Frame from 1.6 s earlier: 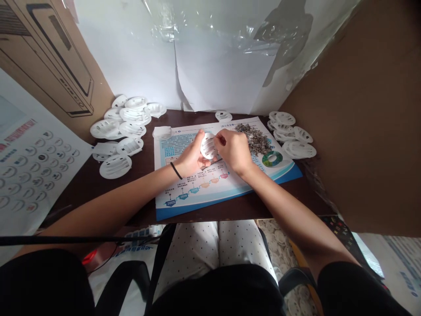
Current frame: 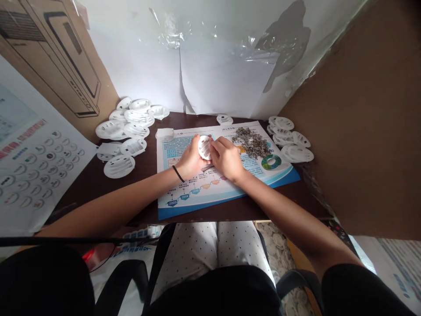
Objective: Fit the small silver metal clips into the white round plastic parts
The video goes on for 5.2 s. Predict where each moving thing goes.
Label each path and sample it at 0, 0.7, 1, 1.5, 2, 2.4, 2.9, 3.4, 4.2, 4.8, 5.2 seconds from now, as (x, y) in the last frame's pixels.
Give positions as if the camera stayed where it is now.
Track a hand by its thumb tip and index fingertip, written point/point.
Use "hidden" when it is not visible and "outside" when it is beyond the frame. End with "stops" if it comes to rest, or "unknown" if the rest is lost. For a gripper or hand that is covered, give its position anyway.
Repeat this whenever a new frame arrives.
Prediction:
white round plastic part: (205, 147) (204, 146) (205, 148) (195, 138) (196, 143) (201, 147) (201, 146) (201, 147) (201, 150) (201, 150) (195, 145)
thin metal pick tool: (209, 169) (209, 169) (209, 169) (207, 167) (217, 137) (211, 143) (211, 143) (211, 143) (210, 144) (209, 144) (222, 136)
left hand: (201, 135)/(212, 139) (202, 136)/(212, 135) (199, 137)/(213, 137) (183, 122)/(203, 124) (188, 121)/(208, 140) (196, 127)/(211, 137) (194, 124)/(211, 138) (195, 124)/(212, 139) (198, 127)/(213, 143) (200, 129)/(215, 141) (188, 124)/(207, 139)
right hand: (212, 145)/(207, 148) (212, 147)/(207, 144) (212, 151)/(206, 148) (213, 163)/(210, 168) (219, 141)/(213, 134) (216, 146)/(212, 149) (217, 146)/(212, 147) (216, 147)/(211, 149) (216, 148)/(211, 150) (214, 148)/(210, 152) (223, 136)/(222, 138)

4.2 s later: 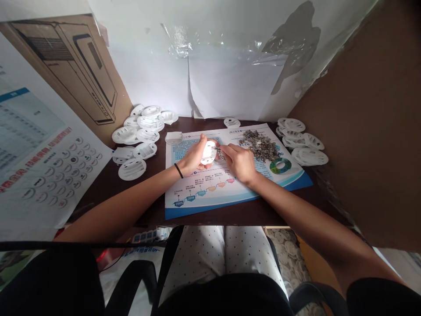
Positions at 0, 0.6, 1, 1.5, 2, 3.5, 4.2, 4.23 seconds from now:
white round plastic part: (209, 153) (209, 153) (203, 148) (201, 146) (207, 148) (210, 152) stops
thin metal pick tool: (218, 147) (216, 147) (230, 139) (221, 137) (223, 142) (217, 147) stops
left hand: (206, 130)/(221, 146) (208, 132)/(223, 144) (196, 128)/(215, 142) (197, 126)/(210, 141) (205, 131)/(216, 142) (214, 139)/(220, 146) (212, 135)/(218, 146) (212, 135)/(218, 146)
right hand: (223, 151)/(218, 153) (222, 151)/(218, 155) (231, 139)/(230, 141) (223, 145)/(221, 131) (225, 143)/(222, 150) (221, 153)/(215, 158) (221, 153)/(213, 152) (221, 153)/(213, 152)

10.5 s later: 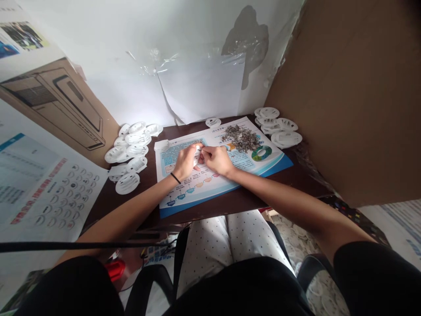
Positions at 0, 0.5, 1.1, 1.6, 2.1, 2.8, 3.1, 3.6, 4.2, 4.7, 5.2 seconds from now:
white round plastic part: (197, 156) (189, 152) (186, 149) (189, 150) (191, 152) (199, 147) (199, 153) (201, 150) (199, 149) (196, 145) (187, 143)
thin metal pick tool: (203, 150) (202, 146) (206, 141) (204, 143) (201, 142) (206, 144) (208, 139) (206, 143) (211, 143) hidden hidden
left hand: (196, 145)/(204, 147) (179, 136)/(197, 142) (168, 134)/(186, 142) (172, 131)/(188, 142) (189, 143)/(190, 136) (196, 148)/(198, 141) (192, 143)/(198, 151) (189, 145)/(200, 151) (190, 140)/(188, 149) (191, 141)/(192, 143) (185, 140)/(188, 140)
right hand: (204, 153)/(202, 160) (205, 146)/(200, 151) (207, 142)/(204, 147) (206, 144)/(203, 150) (200, 142)/(203, 152) (206, 150)/(204, 154) (202, 144)/(211, 148) (202, 150)/(211, 153) (205, 145)/(209, 147) (205, 151)/(202, 155) (200, 151)/(200, 144)

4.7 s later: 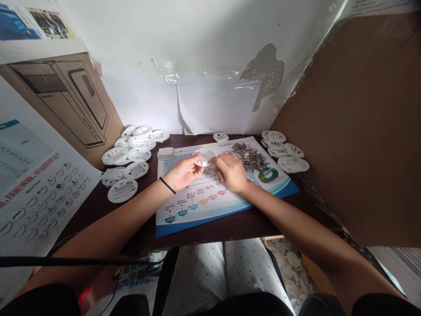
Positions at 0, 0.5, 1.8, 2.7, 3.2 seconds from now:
white round plastic part: (206, 158) (196, 154) (200, 155) (201, 152) (214, 162)
left hand: (202, 153)/(203, 155) (195, 151)/(197, 152) (206, 158)/(200, 158) (204, 156)/(201, 155) (204, 162)/(212, 157)
right hand: (214, 166)/(210, 169) (211, 165)/(211, 158) (211, 167)/(209, 173) (214, 164)/(210, 166) (216, 157)/(218, 158)

